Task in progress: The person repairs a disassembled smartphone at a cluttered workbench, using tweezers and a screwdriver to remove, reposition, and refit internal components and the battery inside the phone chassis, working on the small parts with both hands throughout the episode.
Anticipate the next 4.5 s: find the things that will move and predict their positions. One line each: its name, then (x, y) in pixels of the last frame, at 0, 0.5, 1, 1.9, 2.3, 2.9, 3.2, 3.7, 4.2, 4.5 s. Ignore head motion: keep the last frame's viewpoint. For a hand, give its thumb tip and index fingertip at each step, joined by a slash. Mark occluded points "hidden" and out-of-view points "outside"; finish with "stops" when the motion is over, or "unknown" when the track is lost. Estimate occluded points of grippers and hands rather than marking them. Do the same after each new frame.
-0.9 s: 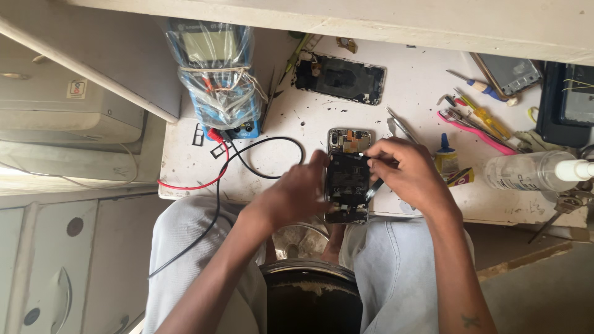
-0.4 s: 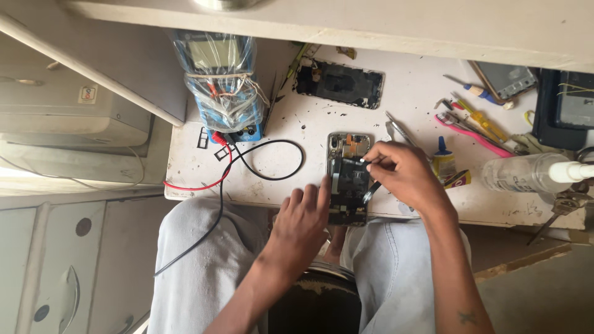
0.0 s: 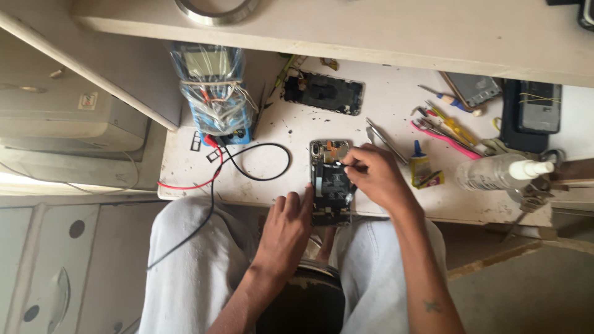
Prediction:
left hand: (302, 224)/(306, 184) (307, 215)/(312, 178) (316, 220)/(314, 177) (323, 192)/(314, 172) (330, 181)/(311, 172) (330, 184)/(310, 174) (329, 182)/(309, 173) (324, 177)/(307, 167) (316, 204)/(311, 176) (319, 204)/(307, 172)
right hand: (346, 172)/(347, 164) (344, 171)/(338, 157) (339, 169)/(332, 154) (360, 167)/(344, 160) (340, 175)/(343, 162) (335, 186)/(334, 168) (335, 192)/(334, 168) (337, 186)/(332, 164) stops

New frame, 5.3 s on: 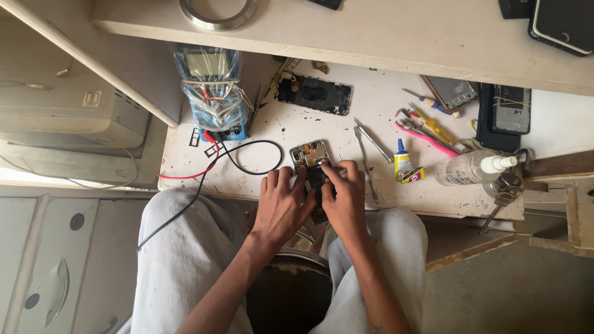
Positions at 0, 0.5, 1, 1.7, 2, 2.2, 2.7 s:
left hand: (313, 194)/(302, 166) (312, 196)/(301, 169) (312, 196)/(300, 167) (306, 199)/(304, 168) (305, 200)/(300, 204) (313, 198)/(306, 207) (315, 196)/(306, 204)
right hand: (327, 182)/(321, 160) (327, 180)/(322, 161) (327, 180)/(322, 162) (312, 182)/(312, 166) (311, 185)/(307, 167) (315, 184)/(307, 169) (322, 187)/(304, 168)

